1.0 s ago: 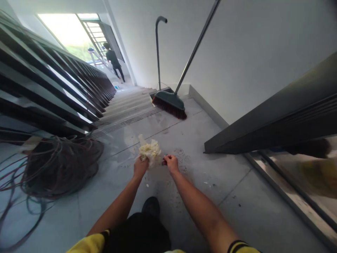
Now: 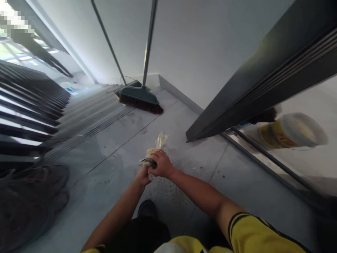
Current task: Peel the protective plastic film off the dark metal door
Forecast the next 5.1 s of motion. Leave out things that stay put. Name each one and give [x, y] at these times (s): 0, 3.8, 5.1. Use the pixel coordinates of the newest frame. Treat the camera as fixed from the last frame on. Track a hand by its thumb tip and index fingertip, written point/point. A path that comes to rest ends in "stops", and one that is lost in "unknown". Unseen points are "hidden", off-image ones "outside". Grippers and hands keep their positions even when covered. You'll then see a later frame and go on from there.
right hand: [148, 169]/[147, 161] [263, 227]/[242, 184] unknown

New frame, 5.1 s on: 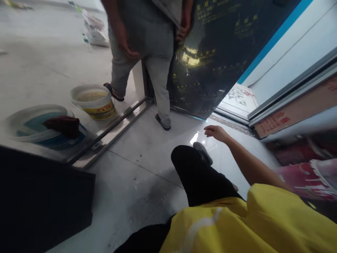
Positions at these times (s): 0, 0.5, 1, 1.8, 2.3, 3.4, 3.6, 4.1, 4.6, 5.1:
right hand: [207, 134]/[204, 132] [213, 133]/[211, 133] [204, 123]/[204, 123] [202, 123]/[201, 124] [204, 122]/[202, 123] [202, 123]/[201, 123] stops

